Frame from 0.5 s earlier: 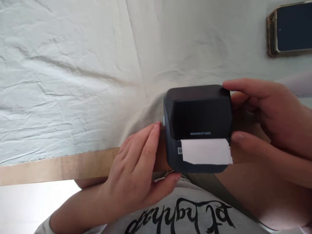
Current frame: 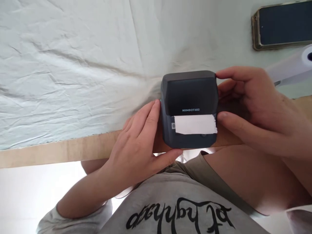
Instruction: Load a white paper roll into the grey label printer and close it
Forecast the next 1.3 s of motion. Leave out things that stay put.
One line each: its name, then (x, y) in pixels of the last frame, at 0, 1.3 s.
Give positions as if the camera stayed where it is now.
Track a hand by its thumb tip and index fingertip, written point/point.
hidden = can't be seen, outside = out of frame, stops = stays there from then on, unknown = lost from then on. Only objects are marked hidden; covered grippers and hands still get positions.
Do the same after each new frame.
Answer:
right hand: (217, 117)/(209, 74) (218, 98)/(205, 66)

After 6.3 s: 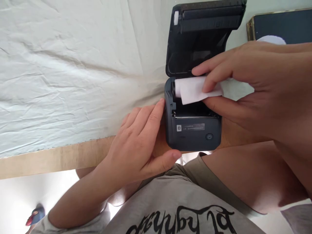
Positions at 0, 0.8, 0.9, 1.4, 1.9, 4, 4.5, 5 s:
white paper roll with small core: (196, 89) (194, 108) stops
left hand: (181, 155)/(174, 100) (182, 149)/(187, 129) (183, 149)/(187, 130) (179, 146)/(187, 126) (180, 143)/(186, 109) (187, 150)/(173, 100) (186, 149)/(172, 97) (176, 142)/(167, 105)
right hand: (201, 87)/(197, 90) (228, 83)/(215, 55) unknown

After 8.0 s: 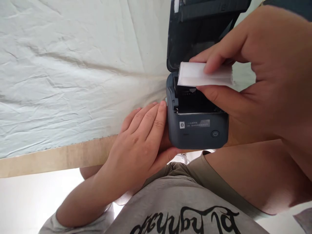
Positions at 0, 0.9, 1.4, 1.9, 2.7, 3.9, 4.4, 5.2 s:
white paper roll with wide black core: (205, 74) (197, 102) stops
left hand: (182, 144)/(169, 103) (187, 145)/(192, 116) (173, 140)/(192, 135) (172, 139)/(192, 135) (166, 138)/(183, 111) (193, 145)/(174, 98) (191, 151)/(172, 92) (197, 158)/(171, 95)
right hand: (198, 81)/(193, 80) (219, 125)/(195, 112) unknown

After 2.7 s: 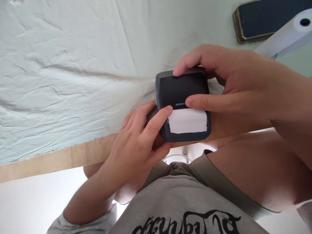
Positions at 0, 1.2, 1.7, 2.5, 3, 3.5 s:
white paper roll with wide black core: (186, 101) (186, 101) (186, 101) (186, 101) (186, 93) (274, 37)
left hand: (160, 135)/(171, 108) (185, 140)/(165, 98) (182, 145)/(162, 93) (186, 150)/(162, 96) (184, 151)/(164, 96) (185, 147)/(160, 96)
right hand: (185, 100)/(173, 82) (204, 106)/(188, 69) (196, 107)/(194, 63) (189, 77)/(193, 75) (184, 96)/(185, 84) unknown

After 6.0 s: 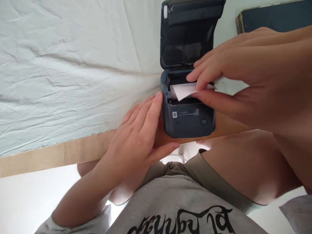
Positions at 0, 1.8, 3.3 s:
grey label printer: (188, 104) (187, 100) (184, 99)
left hand: (182, 147)/(170, 90) (173, 140)/(181, 117) (180, 135)/(167, 94)

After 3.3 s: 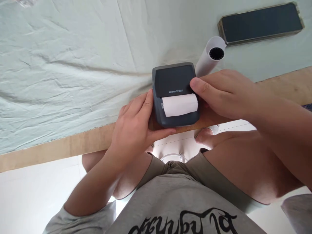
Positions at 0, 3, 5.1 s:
white paper roll with wide black core: (209, 60) (209, 60) (220, 65)
left hand: (173, 128)/(159, 90) (164, 124)/(154, 95) (167, 124)/(157, 96)

